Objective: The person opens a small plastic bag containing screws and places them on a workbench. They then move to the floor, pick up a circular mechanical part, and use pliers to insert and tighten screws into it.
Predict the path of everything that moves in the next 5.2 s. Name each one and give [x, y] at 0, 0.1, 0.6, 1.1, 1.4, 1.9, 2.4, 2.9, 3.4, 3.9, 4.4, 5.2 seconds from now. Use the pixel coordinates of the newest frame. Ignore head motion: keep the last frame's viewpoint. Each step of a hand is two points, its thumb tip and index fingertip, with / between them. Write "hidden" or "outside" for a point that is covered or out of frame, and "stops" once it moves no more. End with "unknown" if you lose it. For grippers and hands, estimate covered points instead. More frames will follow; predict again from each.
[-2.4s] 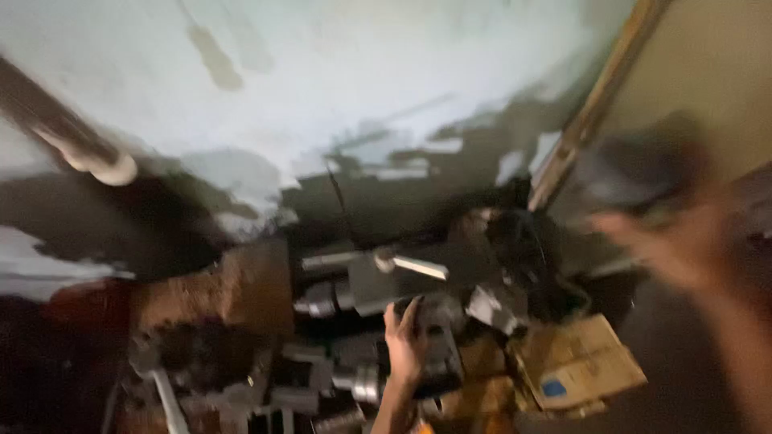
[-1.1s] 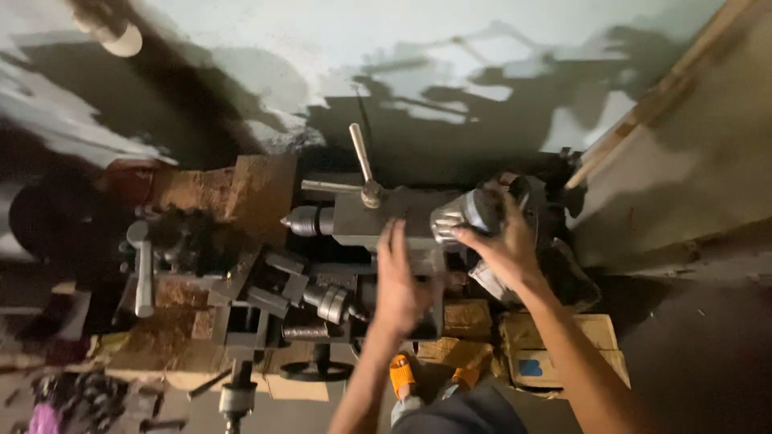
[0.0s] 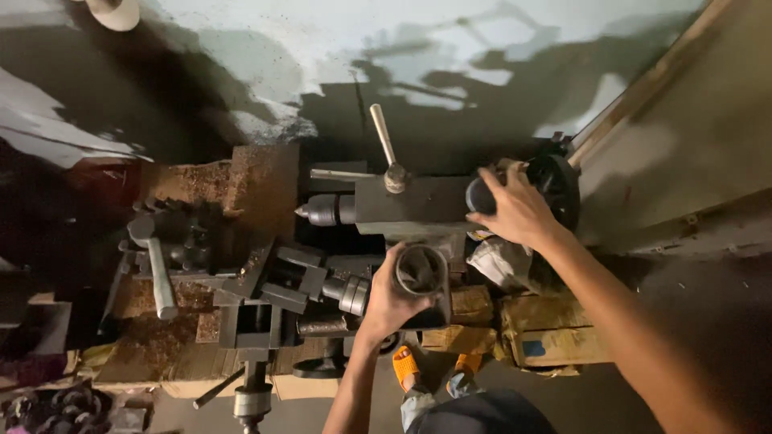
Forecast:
clear plastic jar: [419, 270] [413, 267] [390, 236] [364, 198] [372, 198] stops
small plastic bag: hidden hidden hidden [364, 181] [383, 165] [359, 218] [376, 247] [396, 273] [398, 264] [390, 257] [385, 259] [383, 264]
left hand: [440, 295]/[416, 244] [431, 290]/[408, 237] [406, 267]/[381, 216] [384, 224]/[347, 179] [398, 227]/[344, 179] [371, 244]/[361, 217] [419, 292]/[350, 233] [403, 292]/[390, 266] [389, 272]/[384, 266] [395, 278]/[378, 262] [391, 278]/[379, 264] [383, 275]/[381, 269]
right hand: [472, 221]/[482, 172] [471, 221]/[479, 178] [390, 258]/[391, 245] [376, 174]/[376, 176] [411, 145]/[411, 150] [368, 195]/[364, 205] [379, 253]/[372, 245] [442, 241]/[426, 259] [432, 239]/[404, 246] [410, 272]/[409, 258] [395, 276]/[394, 262] [402, 270]/[403, 260]

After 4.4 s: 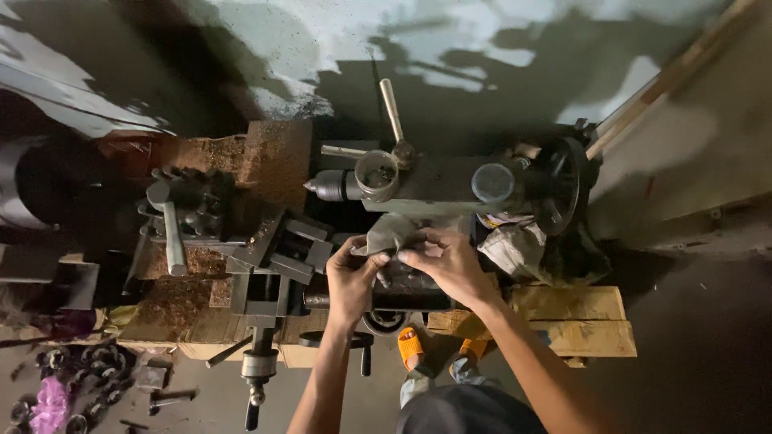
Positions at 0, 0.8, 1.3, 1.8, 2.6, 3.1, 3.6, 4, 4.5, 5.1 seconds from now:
small plastic bag: [390, 239] [388, 244] [396, 249] [391, 255] [399, 257] [425, 240] [419, 234] [415, 240] [410, 246] [394, 240]
left hand: [395, 257]/[384, 243] [388, 254]/[386, 248] [393, 257]/[390, 253] [400, 272]/[393, 262] [410, 273]/[399, 251] [420, 255]/[409, 249] [421, 250]/[409, 236] [411, 249]/[406, 246] [400, 247]/[404, 247] [398, 240]/[396, 240]
right hand: [399, 256]/[399, 242] [408, 251]/[409, 242] [435, 244]/[437, 241] [409, 262]/[409, 274] [423, 253]/[420, 266] [455, 216]/[428, 240] [440, 258]/[435, 252] [430, 247]/[433, 244] [433, 239]/[433, 244] [415, 244]/[418, 241]

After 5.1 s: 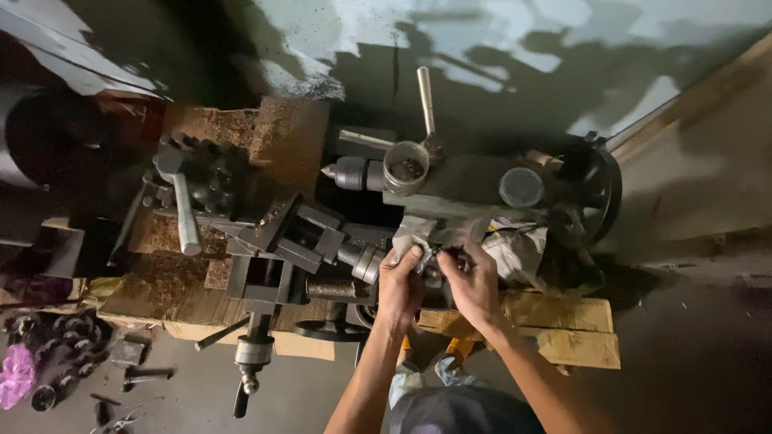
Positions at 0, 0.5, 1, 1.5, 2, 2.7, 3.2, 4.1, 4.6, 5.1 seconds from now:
small plastic bag: [416, 245] [418, 242] [423, 243] [421, 243] [432, 246] [434, 245] [432, 248] [430, 263] stops
left hand: [421, 245]/[418, 245] [424, 245]/[420, 245] [430, 249]/[427, 248] [431, 252]/[425, 252] [440, 255]/[433, 257] [445, 254]/[437, 252] [443, 255]/[436, 253] [444, 269]/[419, 284] [448, 268]/[443, 272] [438, 261]/[435, 264]
right hand: [439, 252]/[441, 248] [436, 257]/[440, 250] [452, 244]/[447, 242] [447, 247]/[444, 233] [445, 249]/[445, 265] [458, 256]/[458, 254] [453, 260]/[452, 262] [456, 264]/[452, 258] [455, 255]/[448, 248] [461, 257]/[459, 266]

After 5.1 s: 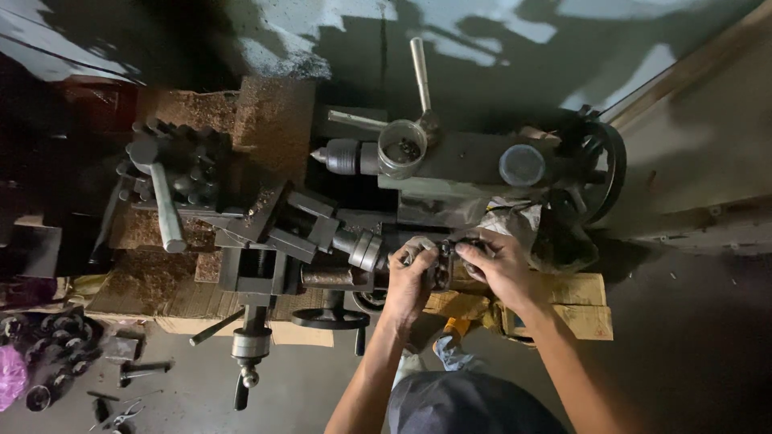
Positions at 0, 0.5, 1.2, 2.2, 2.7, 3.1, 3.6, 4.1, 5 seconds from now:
small plastic bag: [429, 254] [430, 256] [421, 256] [431, 255] [450, 221] [453, 209] [423, 214] [433, 225] [442, 234]
bunch of small dark screws: hidden hidden hidden [448, 245] [468, 207] [490, 154] stops
left hand: [435, 249]/[432, 251] [433, 252]/[430, 254] [445, 259]/[438, 261] [447, 251]/[442, 250] [463, 213]/[453, 231] [458, 201]/[452, 224] [427, 222]/[427, 221] [443, 233]/[436, 228] [446, 244]/[441, 241]
right hand: [459, 244]/[458, 253] [460, 245]/[457, 248] [460, 242]/[465, 239] [459, 247]/[459, 247] [470, 196]/[477, 197] [493, 152]/[495, 148] [502, 214]/[492, 204] [487, 229]/[482, 224] [469, 237]/[468, 227]

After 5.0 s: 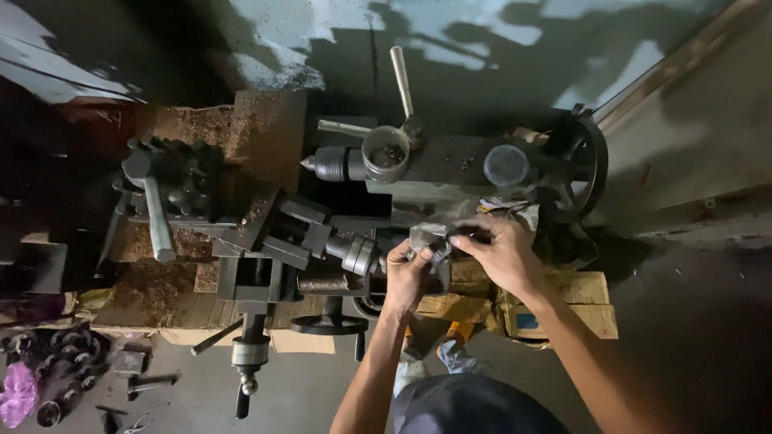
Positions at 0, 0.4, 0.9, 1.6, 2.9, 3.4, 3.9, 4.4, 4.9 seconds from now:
left hand: [435, 248]/[430, 245] [432, 248]/[427, 245] [441, 249]/[438, 249] [428, 233]/[422, 229] [438, 257]/[436, 255] [435, 250]/[438, 254] [440, 255]/[440, 254] [443, 255]/[440, 256] [430, 251]/[435, 243]
right hand: [456, 241]/[454, 231] [452, 246]/[451, 236] [454, 246]/[450, 242] [449, 257]/[455, 264] [460, 244]/[459, 243] [456, 249]/[459, 246] [456, 248]/[454, 239] [453, 253]/[455, 246] [467, 241]/[466, 232]

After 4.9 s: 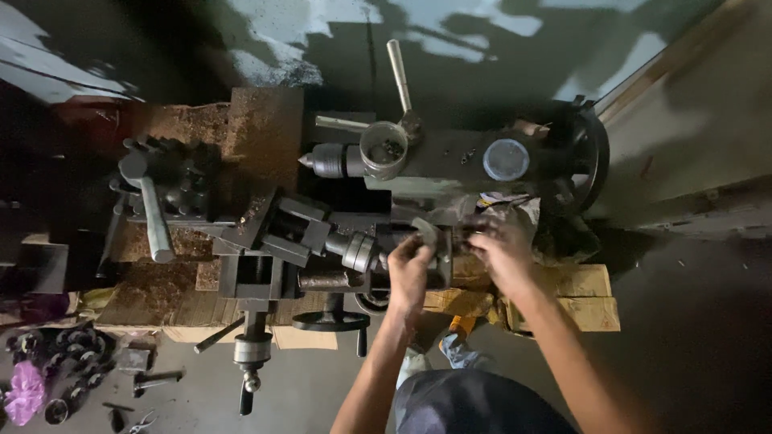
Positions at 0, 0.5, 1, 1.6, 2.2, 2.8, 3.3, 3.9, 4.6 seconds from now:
small plastic bag: [426, 234] [424, 237] [431, 241] [432, 236] [436, 241] [430, 239] [434, 241] [440, 247] [455, 240]
left hand: [429, 247]/[434, 239] [428, 250]/[429, 241] [437, 260]/[440, 256] [435, 257]/[440, 253] [434, 262]/[434, 258] [429, 258]/[432, 253] [436, 260]/[436, 255] [443, 270]/[443, 270] [453, 264]/[446, 247]
right hand: [467, 237]/[466, 227] [458, 248]/[449, 238] [456, 247]/[455, 243] [446, 254]/[448, 249] [440, 258]/[447, 246] [457, 257]/[457, 248] [449, 262]/[453, 256] [451, 267]/[450, 239] [449, 241]/[471, 208]

